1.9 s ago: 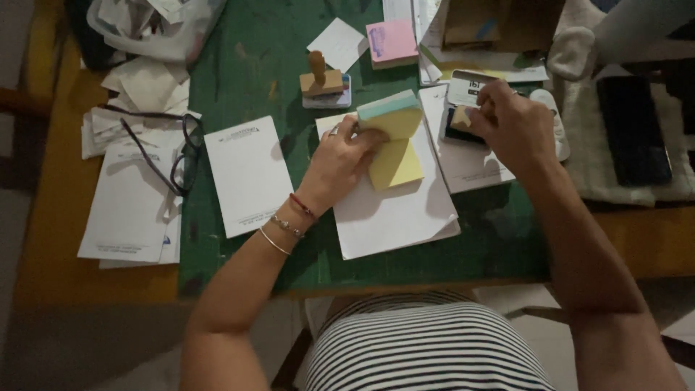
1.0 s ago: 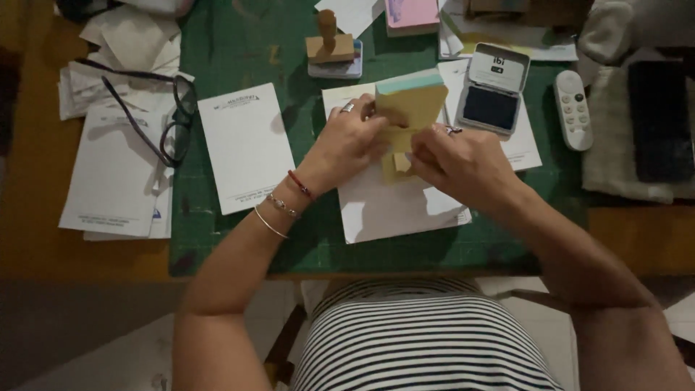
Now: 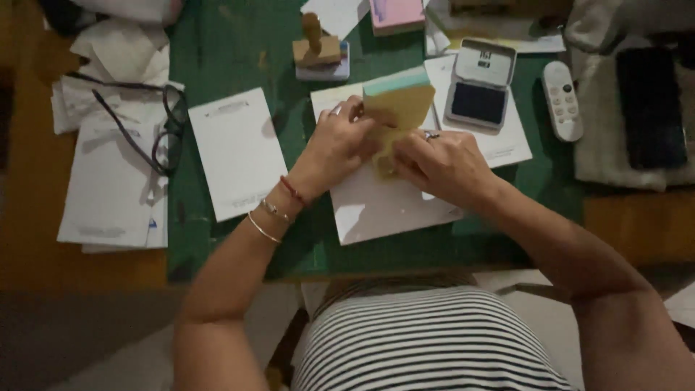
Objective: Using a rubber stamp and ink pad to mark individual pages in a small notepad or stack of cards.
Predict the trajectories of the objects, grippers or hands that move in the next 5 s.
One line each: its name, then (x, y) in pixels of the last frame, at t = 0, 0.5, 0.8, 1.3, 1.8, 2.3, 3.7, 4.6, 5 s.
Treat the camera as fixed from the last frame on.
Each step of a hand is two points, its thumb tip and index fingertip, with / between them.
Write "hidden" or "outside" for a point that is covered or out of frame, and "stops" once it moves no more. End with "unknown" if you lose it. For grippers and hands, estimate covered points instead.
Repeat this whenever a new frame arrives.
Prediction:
wooden rubber stamp: (395, 165) (496, 87) (477, 95) (477, 94) (477, 94) (476, 95) (491, 95) (471, 99) (416, 160)
left hand: (381, 147)/(377, 130) (371, 142)/(392, 127) (373, 134)/(390, 124) (389, 163)/(381, 131) (387, 180)/(373, 126) (380, 159)/(373, 129) (381, 129)/(381, 130) (377, 130)/(383, 125) (375, 131)/(388, 125)
right hand: (396, 158)/(402, 153) (501, 72)/(518, 71) (483, 75)/(496, 75) (484, 78)/(498, 74) (482, 79)/(496, 72) (483, 79)/(498, 73) (415, 167)/(406, 160) (473, 94)/(488, 74) (424, 152)/(421, 140)

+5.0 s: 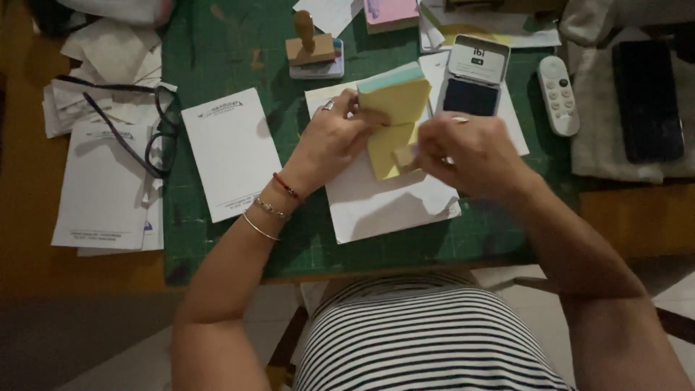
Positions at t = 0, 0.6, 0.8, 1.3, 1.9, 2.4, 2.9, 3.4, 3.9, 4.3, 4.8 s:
wooden rubber stamp: (413, 156) (394, 163) (394, 162) (424, 140) (477, 87) (471, 91) stops
left hand: (372, 128)/(385, 122) (373, 129)/(383, 123) (372, 129)/(382, 122) (355, 148)/(384, 115) (368, 131)/(388, 110) (371, 142)/(387, 110) (390, 158)/(380, 118) (396, 177)/(375, 120) (383, 151)/(376, 118) (366, 127)/(372, 117) (369, 123)/(370, 127)
right hand: (420, 148)/(417, 137) (393, 160)/(398, 146) (396, 159)/(403, 148) (431, 140)/(434, 129) (480, 75)/(502, 66) (475, 78)/(491, 67) stops

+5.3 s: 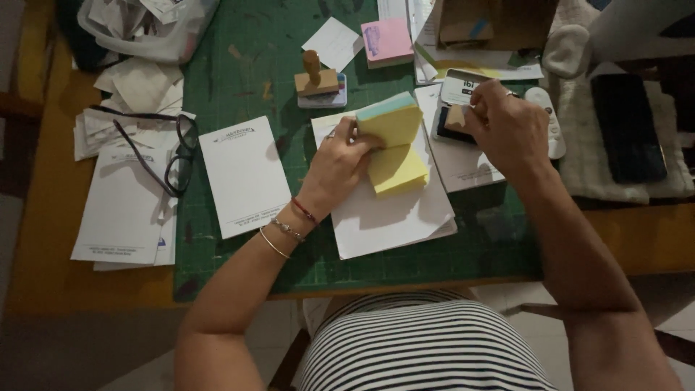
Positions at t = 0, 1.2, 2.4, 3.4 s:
wooden rubber stamp: (463, 118) (460, 122) (392, 179) (459, 122)
left hand: (371, 149)/(383, 146) (377, 155)/(374, 150) (376, 154)/(380, 145) (366, 163)/(385, 142)
right hand: (469, 108)/(480, 99) (474, 107)/(484, 102) (391, 178)/(402, 169) (462, 110)/(476, 104)

